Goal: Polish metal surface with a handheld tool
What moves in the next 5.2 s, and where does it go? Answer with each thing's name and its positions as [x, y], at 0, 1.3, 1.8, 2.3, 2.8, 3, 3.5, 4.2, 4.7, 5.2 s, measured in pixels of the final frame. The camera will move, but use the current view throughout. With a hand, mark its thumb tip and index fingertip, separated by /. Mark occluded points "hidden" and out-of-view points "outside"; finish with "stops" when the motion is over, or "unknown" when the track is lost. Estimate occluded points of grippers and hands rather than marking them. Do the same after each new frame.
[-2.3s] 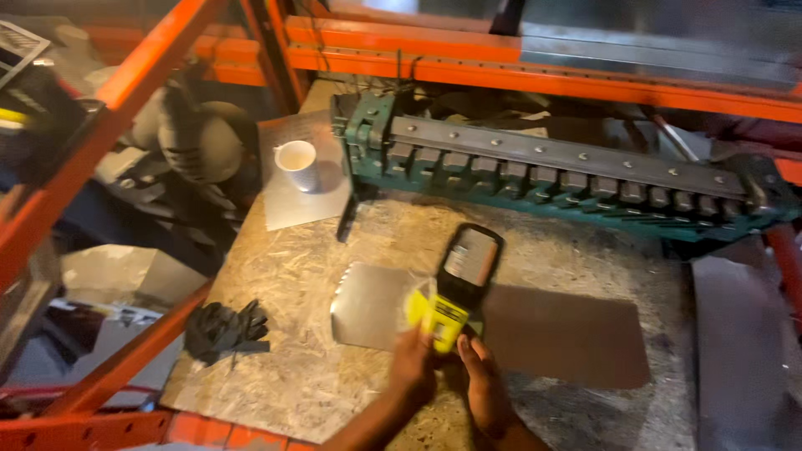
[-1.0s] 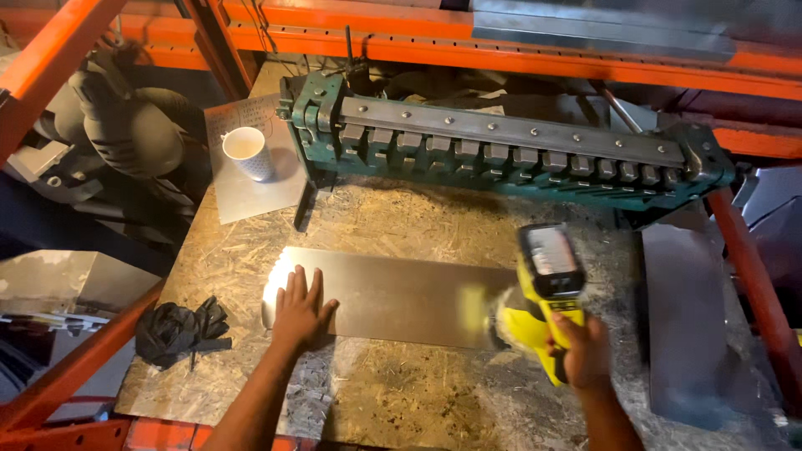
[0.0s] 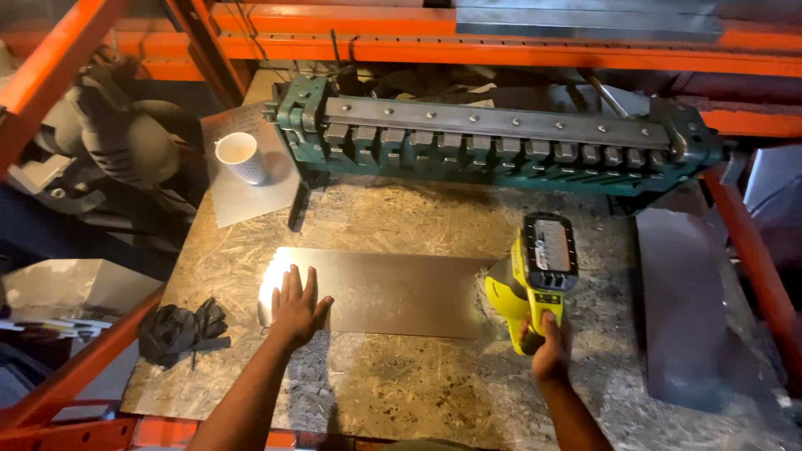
yellow and black cordless polisher: [534, 283] [556, 271] [499, 268] [546, 276] [566, 265] [544, 264] [556, 278] [578, 273] [561, 294] [548, 251]
left hand: [329, 297]/[312, 268] [341, 297]/[314, 267] [342, 297]/[316, 265] [342, 296]/[313, 266] [345, 292]/[316, 263] stops
right hand: [550, 313]/[530, 320] [561, 285]/[558, 303] [494, 288]/[495, 309] [545, 297]/[544, 313] [562, 281]/[568, 296] [537, 285]/[539, 297] [558, 307]/[561, 324] [572, 296]/[565, 315] [555, 323]/[547, 345] [542, 266]/[550, 278]

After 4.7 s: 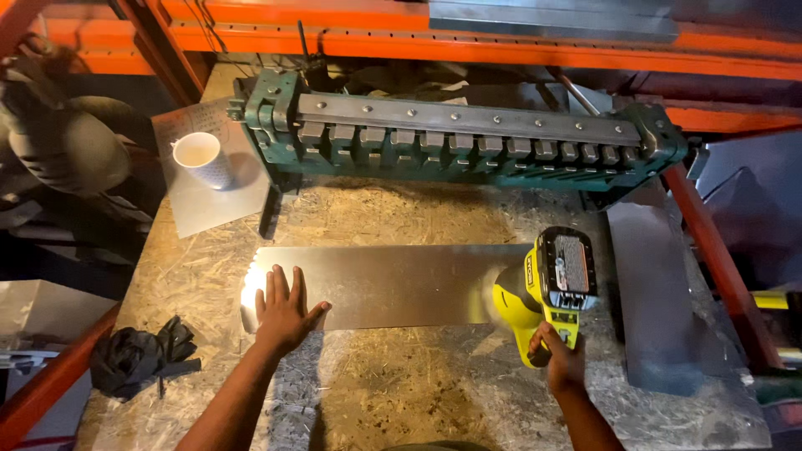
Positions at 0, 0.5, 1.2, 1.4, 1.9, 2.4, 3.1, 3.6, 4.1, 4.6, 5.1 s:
yellow and black cordless polisher: [548, 293] [530, 249] [542, 292] [543, 274] [487, 250] [475, 285] [569, 288] [552, 259] [469, 255] [420, 281] [477, 285]
right hand: [544, 323]/[536, 345] [525, 264]/[533, 276] [537, 323]/[532, 340] [537, 300]/[530, 316] [484, 274]/[482, 298] [479, 321]/[485, 338] [567, 313]/[561, 331] [548, 268]/[556, 281] [464, 279]/[468, 296] [425, 314]/[432, 325] [478, 321]/[483, 328]

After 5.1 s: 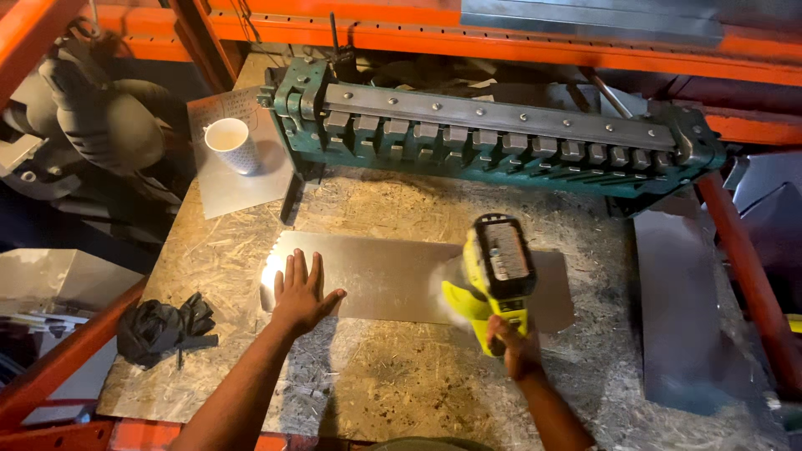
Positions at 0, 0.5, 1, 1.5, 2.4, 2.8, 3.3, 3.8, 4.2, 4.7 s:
yellow and black cordless polisher: [494, 284] [582, 286] [621, 285] [572, 263] [430, 270] [477, 274] [576, 263] [594, 298] [539, 294] [455, 267]
right hand: [492, 320]/[497, 328] [573, 312]/[566, 326] [609, 302]/[602, 322] [564, 272]/[571, 286] [434, 298]/[446, 316] [482, 307]/[508, 307] [570, 275]/[565, 291] [592, 325]/[580, 348] [533, 332]/[533, 348] [449, 294]/[461, 317]

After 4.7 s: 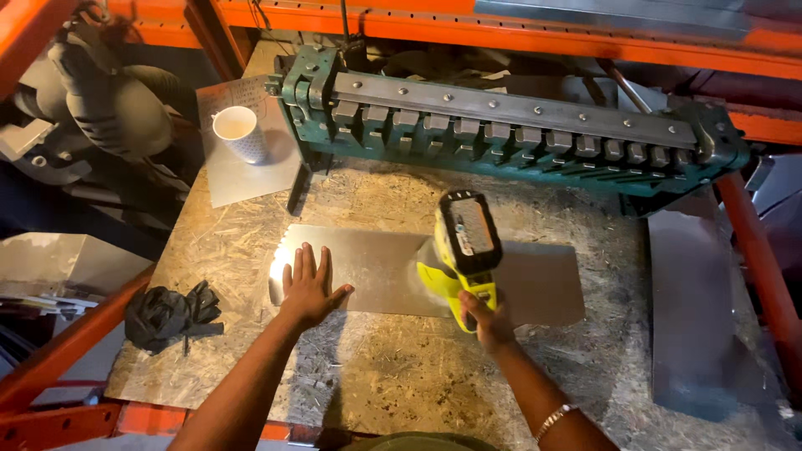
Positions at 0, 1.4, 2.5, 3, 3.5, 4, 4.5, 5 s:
yellow and black cordless polisher: [462, 261] [616, 266] [469, 246] [439, 267] [525, 264] [618, 277] [584, 281] [454, 258]
right hand: [456, 288]/[467, 311] [602, 283]/[616, 289] [453, 267]/[457, 296] [443, 298]/[450, 309] [518, 297]/[536, 288] [597, 297]/[613, 307] [566, 307]/[563, 318] [444, 289]/[451, 305]

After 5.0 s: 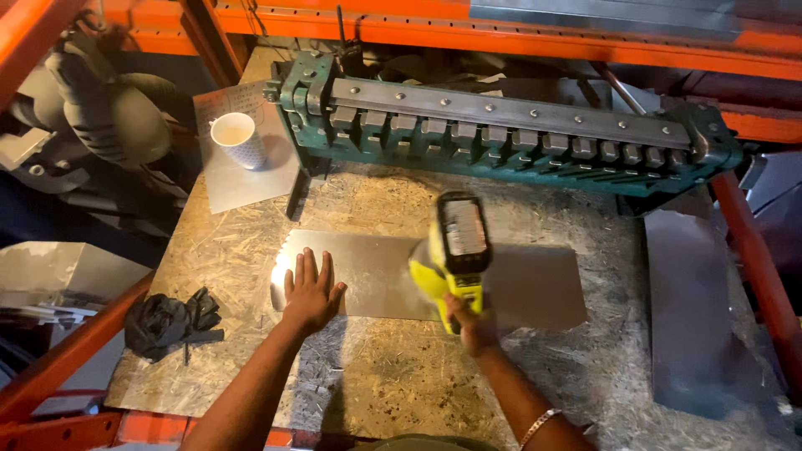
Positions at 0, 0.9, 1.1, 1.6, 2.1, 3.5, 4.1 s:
yellow and black cordless polisher: [455, 261] [492, 278] [539, 277] [623, 293] [578, 307] [507, 265] [619, 272]
right hand: [446, 292]/[453, 307] [492, 316]/[496, 325] [533, 310]/[533, 322] [603, 316]/[597, 332] [557, 344]/[552, 359] [508, 294]/[505, 316] [594, 285]/[612, 298]

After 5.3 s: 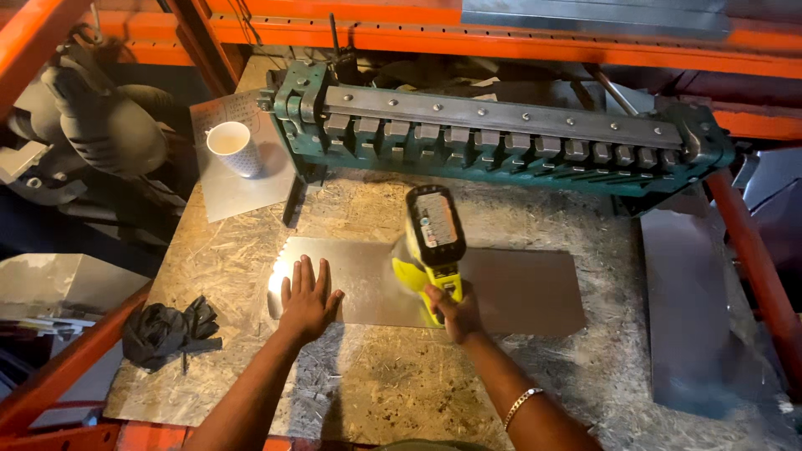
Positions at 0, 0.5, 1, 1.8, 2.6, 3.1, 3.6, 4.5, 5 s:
yellow and black cordless polisher: [431, 254] [443, 260] [545, 260] [550, 267] [420, 263] [458, 261] [576, 265] [553, 271] [437, 265]
right hand: [425, 281]/[434, 311] [444, 291]/[451, 309] [530, 276]/[549, 267] [533, 284]/[546, 283] [415, 296]/[426, 316] [460, 307]/[457, 289] [565, 280]/[565, 295] [535, 294]/[553, 296] [433, 296]/[443, 309]

